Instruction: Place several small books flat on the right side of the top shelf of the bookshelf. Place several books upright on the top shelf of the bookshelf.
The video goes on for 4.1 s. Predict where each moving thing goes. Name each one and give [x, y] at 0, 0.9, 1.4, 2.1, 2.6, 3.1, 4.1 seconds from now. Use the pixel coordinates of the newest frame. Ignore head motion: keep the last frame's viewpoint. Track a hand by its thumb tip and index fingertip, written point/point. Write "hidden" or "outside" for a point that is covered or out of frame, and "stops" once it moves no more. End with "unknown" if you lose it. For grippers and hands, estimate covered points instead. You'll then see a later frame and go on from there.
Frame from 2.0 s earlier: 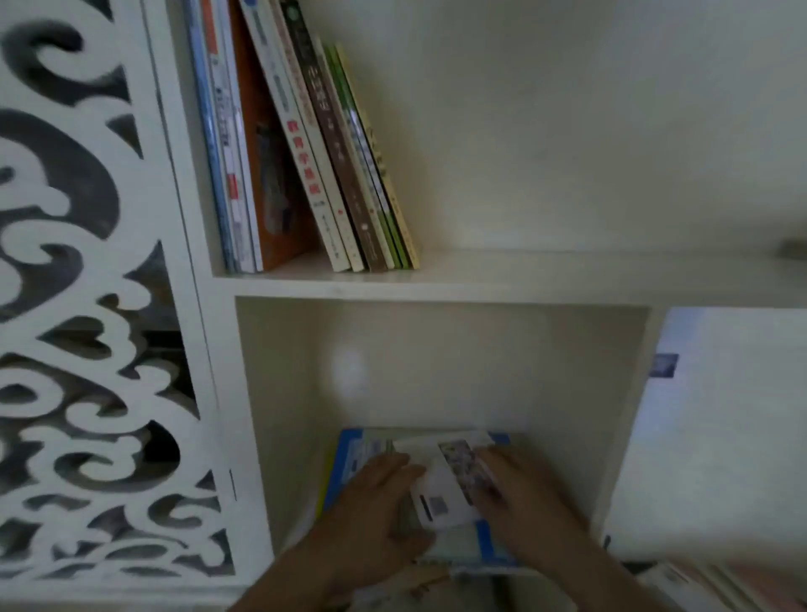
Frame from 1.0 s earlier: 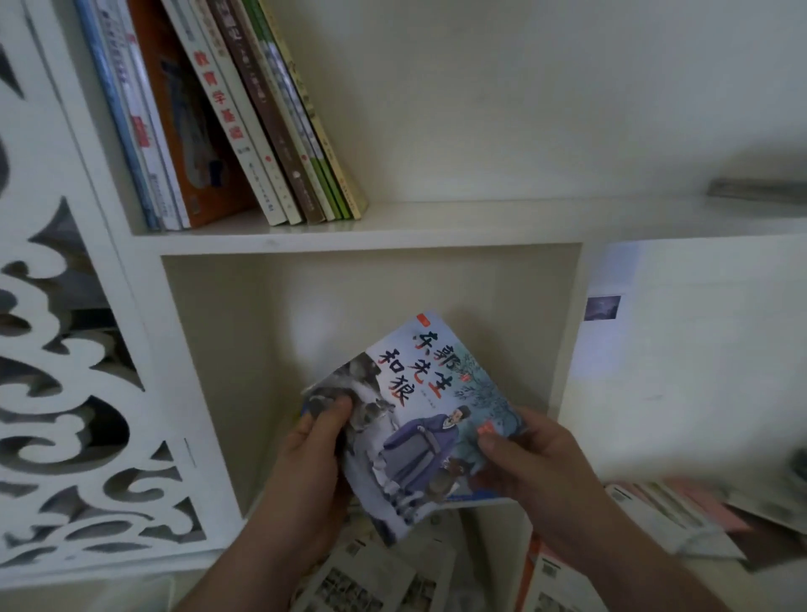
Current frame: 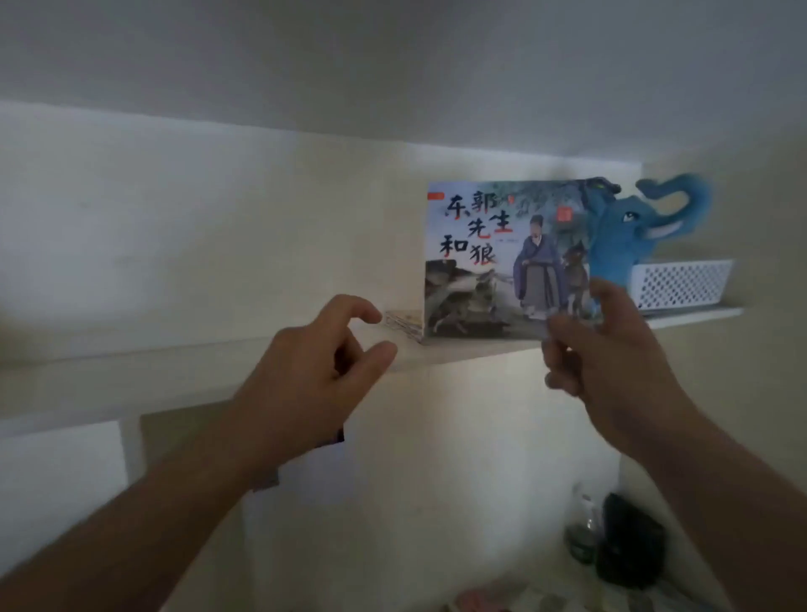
small picture book with robed man on cover: [511, 260] [443, 316] [455, 316] hidden hidden hidden hidden
left hand: [395, 345]/[385, 326] [406, 328]/[386, 338] [401, 326]/[391, 346] outside outside outside outside
right hand: [549, 324]/[556, 301] [512, 320]/[489, 323] [522, 320]/[493, 324] outside outside outside/[71, 464] outside

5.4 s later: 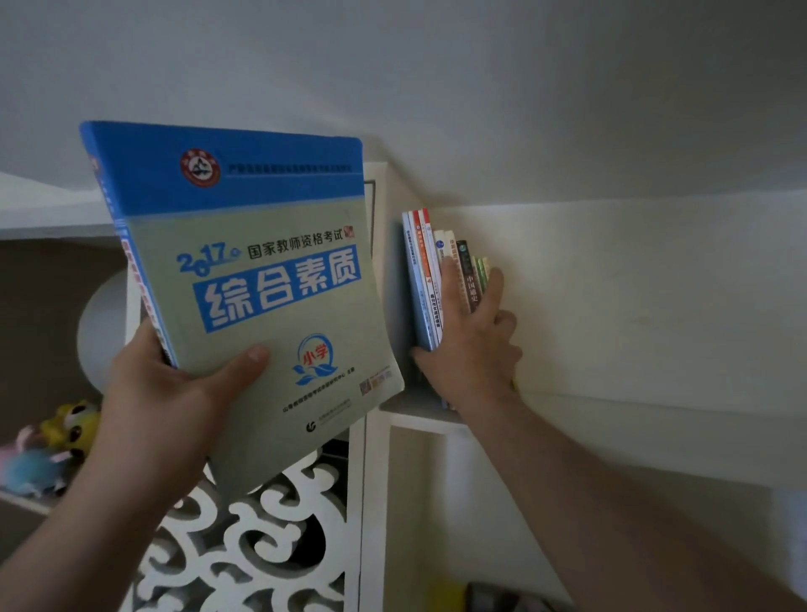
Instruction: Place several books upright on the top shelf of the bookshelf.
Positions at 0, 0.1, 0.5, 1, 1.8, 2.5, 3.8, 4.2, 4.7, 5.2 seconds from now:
blue and pale green textbook: [258, 297] [269, 294] [390, 304] [422, 281] [400, 288] [400, 340] stops
white magazine with red title: [504, 599] [504, 599] [504, 599] [504, 599] [504, 599] outside [525, 586] outside [378, 462] [333, 349]
row of assorted upright books: [451, 297] [453, 298] [545, 308] [513, 310] [460, 311] [475, 322] [475, 322] [475, 322] [475, 322] [485, 303]
left hand: [266, 350]/[233, 307] [277, 346]/[246, 306] [385, 334]/[373, 287] [426, 313]/[393, 242] [403, 348]/[396, 290] outside [493, 551]/[504, 550] [469, 565]/[488, 566] [378, 517]/[348, 467] [330, 354]/[335, 341]
right hand: [416, 351]/[453, 261] [426, 349]/[455, 257] [523, 350]/[567, 259] [498, 354]/[529, 260] [434, 383]/[470, 299] outside [568, 556]/[626, 518] [563, 596]/[583, 580] [471, 366]/[497, 309] [456, 345]/[513, 256]

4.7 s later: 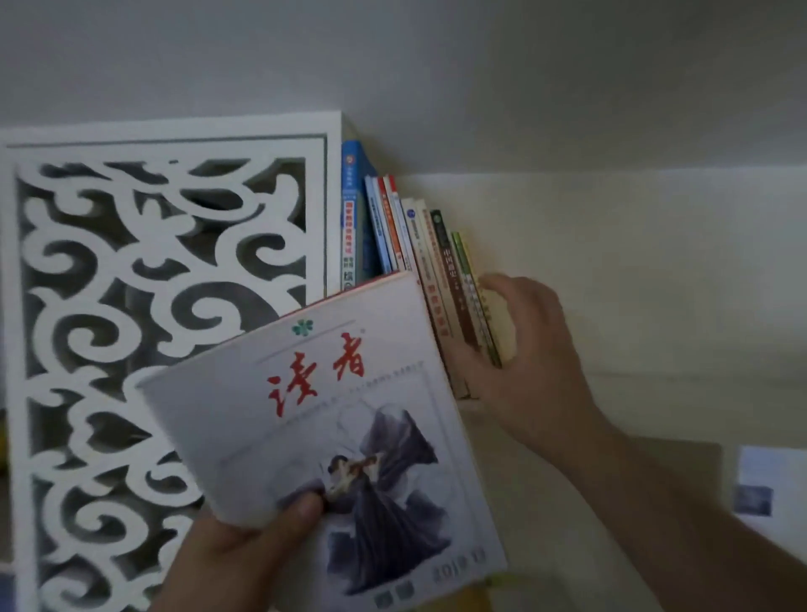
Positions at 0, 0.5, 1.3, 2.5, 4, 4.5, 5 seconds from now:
white magazine with red title: [340, 454] [285, 329] [386, 274] [364, 259] stops
row of assorted upright books: [439, 284] [446, 278] [431, 278] [447, 302] [447, 302] hidden hidden
left hand: [354, 525]/[313, 469] [285, 337]/[290, 322] [413, 274]/[383, 206] outside unknown
right hand: [446, 344]/[473, 280] [423, 322]/[483, 224] [414, 306]/[472, 230] outside unknown

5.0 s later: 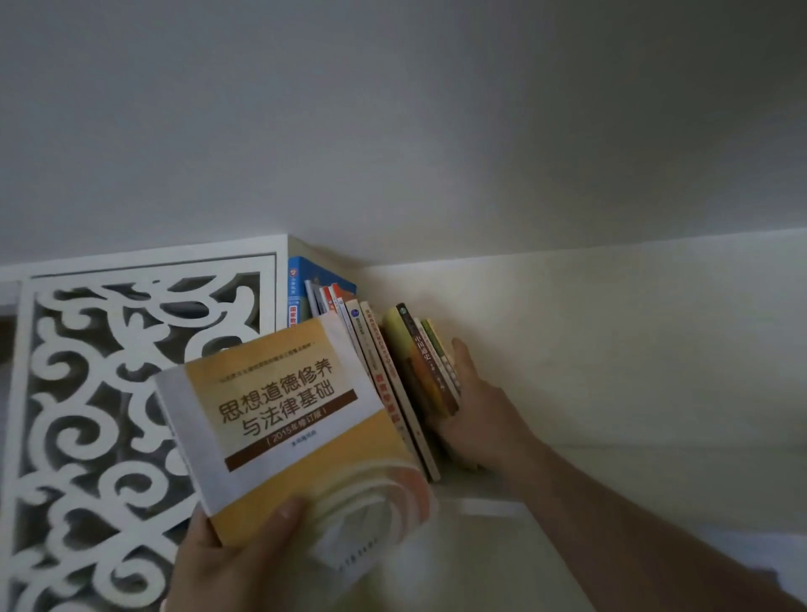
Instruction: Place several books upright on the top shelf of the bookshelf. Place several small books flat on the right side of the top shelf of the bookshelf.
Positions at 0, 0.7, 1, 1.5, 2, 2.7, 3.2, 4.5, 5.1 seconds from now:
orange and white textbook: hidden [433, 394] [411, 397] [409, 394] [381, 384] [381, 393] stops
thin yellow book: hidden hidden hidden hidden hidden outside outside [428, 383] [431, 382]
row of assorted upright books: hidden [434, 375] [394, 372] [400, 382] [383, 370] [379, 372] stops

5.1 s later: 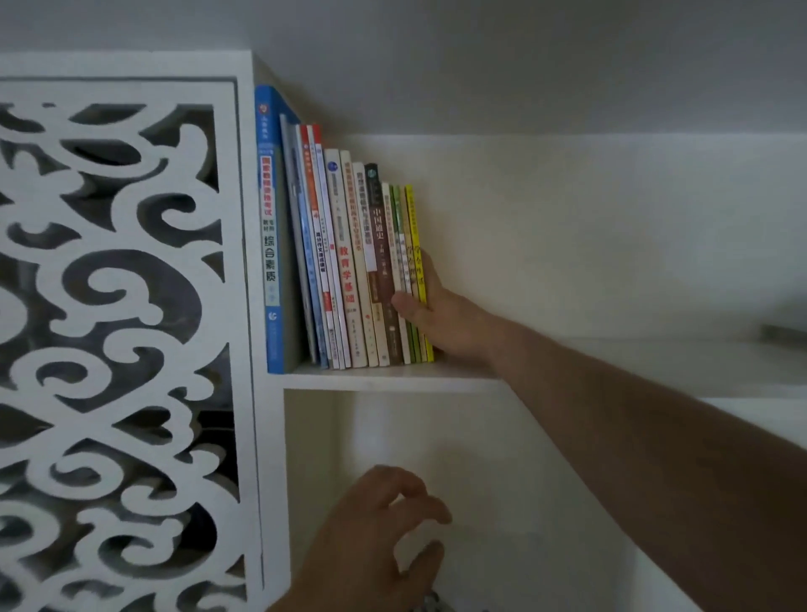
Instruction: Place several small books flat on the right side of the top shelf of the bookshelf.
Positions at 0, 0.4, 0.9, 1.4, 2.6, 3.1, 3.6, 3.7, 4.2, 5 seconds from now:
thin yellow book: [420, 271] [418, 260] [417, 288] [417, 288] [417, 288] [417, 288] hidden hidden hidden hidden
small dark picture book with moon goddess: outside outside [426, 563] [664, 531] outside outside hidden hidden hidden hidden
row of assorted upright books: [357, 259] [356, 267] [363, 284] [363, 284] hidden hidden hidden hidden hidden hidden
left hand: [443, 545]/[451, 514] outside/[456, 609] [388, 561]/[431, 556] outside/[579, 532] outside outside outside outside outside outside
right hand: [388, 292]/[404, 241] [394, 293]/[414, 269] [490, 609]/[497, 588] [749, 554]/[738, 505] outside outside outside outside outside outside

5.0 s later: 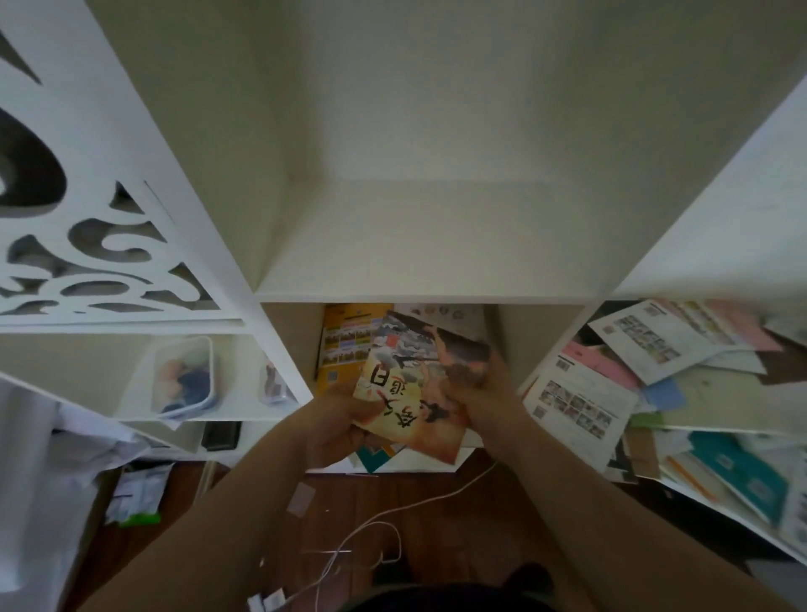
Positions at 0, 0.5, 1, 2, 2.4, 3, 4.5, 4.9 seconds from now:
small orange picture book: [414, 404] [434, 428] [491, 400] [484, 397] [470, 404] [745, 394] outside outside
small green picture book: [442, 354] [442, 354] [418, 362] [388, 386] [387, 443] [606, 360] hidden hidden
left hand: [386, 411]/[392, 391] [435, 386]/[440, 356] [401, 415]/[408, 388] [359, 370]/[372, 368] [407, 332]/[415, 349] [717, 440]/[739, 424] outside outside
right hand: [438, 380]/[460, 343] [460, 420]/[461, 415] [510, 412]/[508, 404] [510, 408]/[505, 401] [498, 409]/[491, 404] [791, 445]/[771, 396] outside outside

